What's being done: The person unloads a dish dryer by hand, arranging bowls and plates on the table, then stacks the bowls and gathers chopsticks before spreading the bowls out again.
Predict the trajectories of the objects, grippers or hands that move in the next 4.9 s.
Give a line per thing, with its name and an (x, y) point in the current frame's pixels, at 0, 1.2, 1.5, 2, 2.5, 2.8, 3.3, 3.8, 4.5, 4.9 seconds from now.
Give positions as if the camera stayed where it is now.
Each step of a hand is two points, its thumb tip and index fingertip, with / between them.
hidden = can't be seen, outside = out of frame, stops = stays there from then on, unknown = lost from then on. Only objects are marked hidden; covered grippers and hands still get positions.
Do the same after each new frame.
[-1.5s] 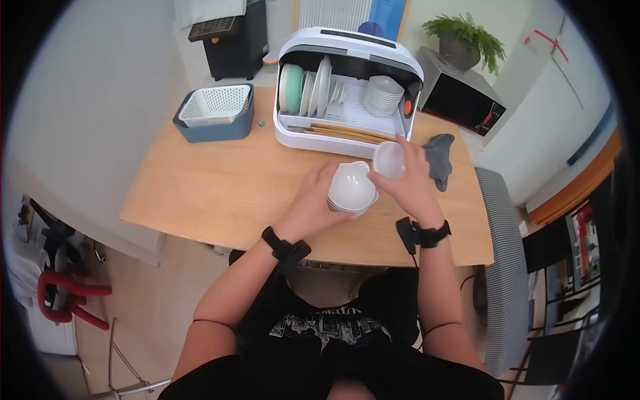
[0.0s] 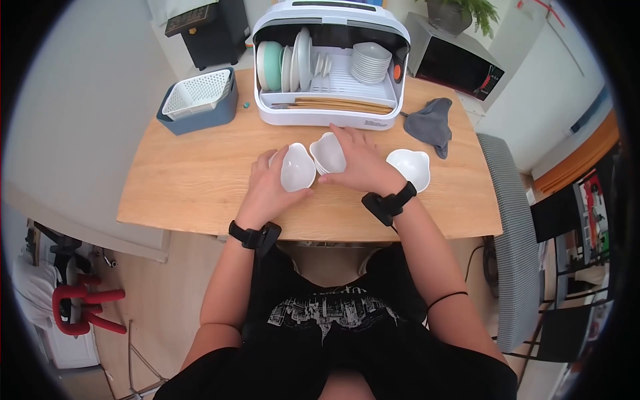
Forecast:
white bowl with tab handle: (295, 168) (321, 158) stops
white bowl with tab handle: (329, 153) (437, 171) (451, 172) (451, 172) (451, 172) (451, 172) (451, 172) (451, 172) (443, 165) (369, 184)
white bowl with tab handle: hidden (354, 150) (356, 147) (285, 122) (237, 165) (244, 166) (253, 168) (272, 168) (270, 165) (272, 161)
white bowl with tab handle: hidden hidden hidden (384, 129) (362, 131) (377, 117) (400, 170) (386, 175) (359, 176) (359, 176)
left hand: (307, 193)/(288, 146) (354, 172)/(350, 124) (361, 167)/(355, 123) (294, 143)/(284, 92) (250, 179)/(230, 143) (256, 183)/(236, 145) (268, 186)/(250, 151) (286, 191)/(271, 152) (287, 189)/(247, 142) (285, 185)/(253, 139)
right hand: (324, 181)/(334, 126) (425, 186)/(450, 157) (409, 175)/(426, 146) (348, 170)/(359, 130) (323, 162)/(345, 114) (329, 155)/(352, 101) (362, 217)/(374, 162) (367, 204)/(383, 159) (427, 186)/(450, 145) (361, 216)/(372, 156)

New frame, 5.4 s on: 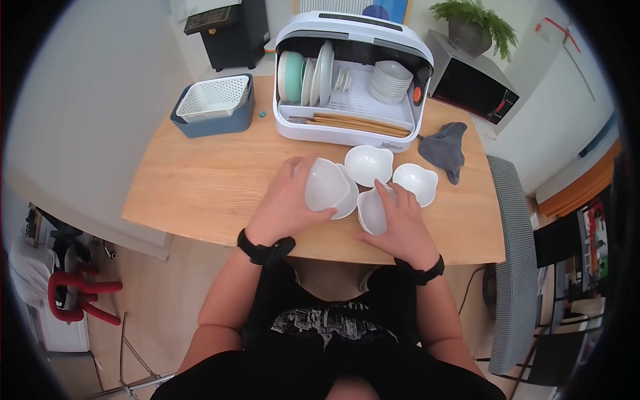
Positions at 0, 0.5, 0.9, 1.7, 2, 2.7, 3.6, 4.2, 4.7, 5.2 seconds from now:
white bowl with tab handle: (415, 184) (413, 184) (409, 182) (408, 180) (443, 170) (379, 207) hidden hidden hidden hidden
white bowl with tab handle: (347, 200) (343, 202) (323, 194) hidden hidden hidden hidden hidden hidden hidden
white bowl with tab handle: (326, 185) (340, 189) (319, 183) (403, 210) (396, 211) hidden hidden hidden hidden hidden
white bowl with tab handle: (368, 165) (368, 165) (368, 165) (368, 165) (368, 165) (370, 164) (389, 199) (392, 202) stops
pale blue square plate: (326, 73) (326, 73) (326, 73) (326, 73) (326, 73) (326, 73) (326, 73) (326, 73) (326, 73) (322, 54)
left hand: (328, 211)/(314, 155) (342, 216)/(331, 162) (322, 209)/(307, 158) (398, 241)/(405, 180) (393, 240)/(398, 182) (356, 167)/(358, 157) (365, 184)/(371, 173) (373, 199)/(366, 180) (318, 205)/(310, 184) (315, 210)/(314, 189)
right hand: (363, 237)/(380, 182) (417, 188)/(430, 158) (405, 194)/(414, 164) (407, 204)/(410, 158) (429, 194)/(453, 149) (369, 239)/(387, 177) (428, 215)/(424, 199) (407, 157)/(413, 135) (298, 64)/(333, 58) (312, 69)/(329, 56)

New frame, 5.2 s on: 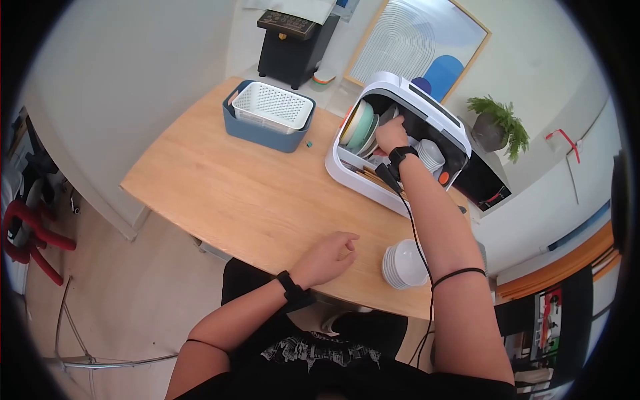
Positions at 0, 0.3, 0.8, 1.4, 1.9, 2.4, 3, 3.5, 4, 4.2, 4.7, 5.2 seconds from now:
round white plate: (381, 128) (383, 129) (391, 143) (368, 233) (326, 252) (326, 247) (322, 247) (346, 254) (407, 156) (392, 141) (380, 134) (380, 134)
pale blue square plate: (390, 116) (392, 116) (403, 123) (367, 186) (328, 209) (334, 208) (334, 211) (310, 231) (327, 242) (325, 242) (324, 241) (320, 239)
left hand: (354, 254)/(356, 235) (355, 256)/(356, 243) (356, 257)/(361, 240) (313, 210)/(322, 205) (290, 225)/(296, 226) (304, 217)/(304, 224) (310, 220)/(305, 231) (299, 219)/(298, 226) (300, 230)/(295, 220) (293, 233)/(294, 219) (291, 235)/(294, 217) (286, 234)/(295, 217)
right hand: (382, 127)/(395, 121) (386, 126)/(395, 123) (409, 138)/(414, 137) (404, 241)/(405, 218) (357, 262)/(355, 241) (355, 256)/(355, 238) (349, 262)/(356, 242) (377, 263)/(383, 243) (428, 158)/(437, 144) (407, 140)/(418, 133) (389, 129)/(402, 119) (386, 124)/(397, 116)

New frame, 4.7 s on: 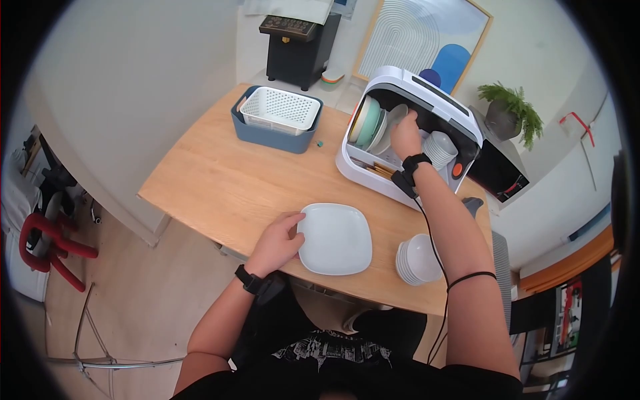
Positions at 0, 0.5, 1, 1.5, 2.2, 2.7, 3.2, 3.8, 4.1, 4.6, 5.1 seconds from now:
white bowl with tab handle: (423, 257) (423, 257) (423, 257) (423, 257) (423, 257) (423, 257) (423, 257) (423, 257) (423, 257) (428, 256) (372, 247)
pale blue square plate: (334, 239) (330, 236) (351, 224) (426, 193) (404, 131) (402, 125) (399, 118) (394, 129) stops
left hand: (302, 234)/(306, 216) (297, 233)/(306, 216) (315, 222)/(316, 198) (371, 208)/(363, 186) (336, 238)/(339, 233) (335, 239)/(339, 235) (336, 239)/(340, 236) (337, 244)/(340, 241) (372, 254)/(366, 235) (415, 262)/(413, 248) (356, 258)/(356, 241)
right hand: (396, 123)/(409, 112) (392, 118)/(404, 109) (416, 189)/(413, 193) (461, 206)/(452, 216) (415, 130)/(415, 141) (404, 126)/(408, 136) (394, 122)/(404, 133) (413, 165)/(411, 160) (456, 246)/(449, 245) (452, 163)/(445, 166) (447, 143)/(436, 160)

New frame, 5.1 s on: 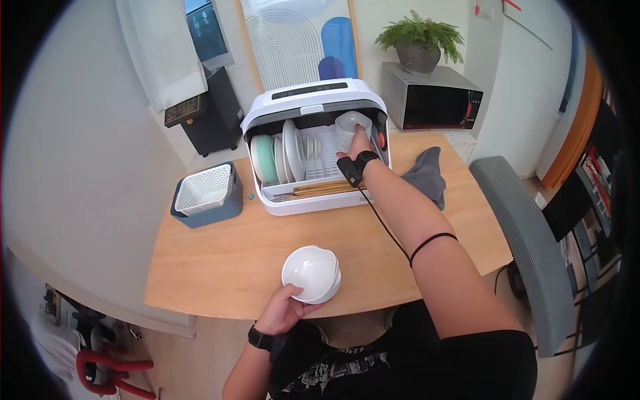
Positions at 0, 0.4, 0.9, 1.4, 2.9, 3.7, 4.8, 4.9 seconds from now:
white bowl with tab handle: (309, 272) (306, 272) (293, 221) (344, 134) (356, 138) stops
stack of small white square dishes: (352, 131) (350, 132) (349, 141) (446, 226) (379, 249) (378, 250) (372, 251) (372, 251)
small white square dish: hidden hidden (355, 129) (456, 220) (379, 234) (377, 235) stops
left hand: (301, 288)/(305, 269) (298, 288)/(306, 271) (285, 237)/(296, 221) (339, 143)/(345, 140) (324, 268)/(322, 247) (325, 267)/(323, 252) (327, 268)/(329, 258) (327, 268)/(330, 257)
right hand: (359, 122)/(364, 142) (352, 132)/(359, 135) (361, 144)/(349, 138) (463, 229)/(443, 218) (410, 240)/(390, 237) (395, 258)/(392, 237) (386, 271)/(387, 241) (388, 269)/(389, 239)

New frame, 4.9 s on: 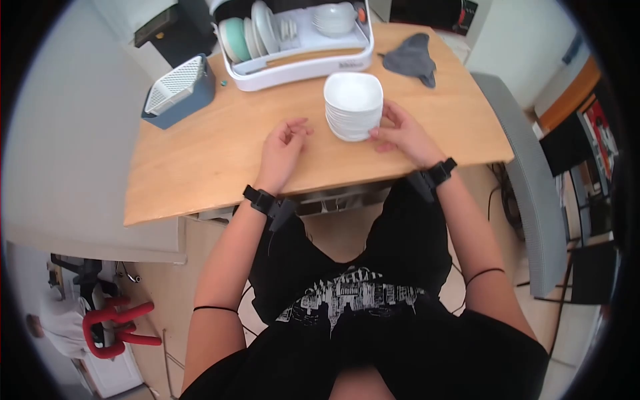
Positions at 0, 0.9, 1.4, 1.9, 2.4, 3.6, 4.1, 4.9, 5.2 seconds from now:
small white square dish: (353, 92) (352, 92) (348, 93) (345, 91) (347, 93) (410, 95) (397, 103) (397, 98) (401, 86)
small white square dish: hidden hidden hidden hidden hidden (342, 94) (361, 101) (280, 120) (298, 126)
left hand: (303, 131)/(307, 121) (309, 136)/(311, 125) (309, 135)/(311, 124) (309, 133)/(309, 123) (308, 135)/(308, 123) (320, 122)/(312, 91) (369, 135)/(364, 78) (295, 141)/(275, 96) (310, 150)/(295, 105)
right hand: (374, 128)/(374, 100) (369, 131)/(371, 101) (369, 134)/(372, 101) (374, 130)/(378, 96) (375, 134)/(382, 85) (404, 113)/(408, 66) (396, 130)/(393, 82) (395, 124)/(391, 68) (348, 134)/(322, 81)

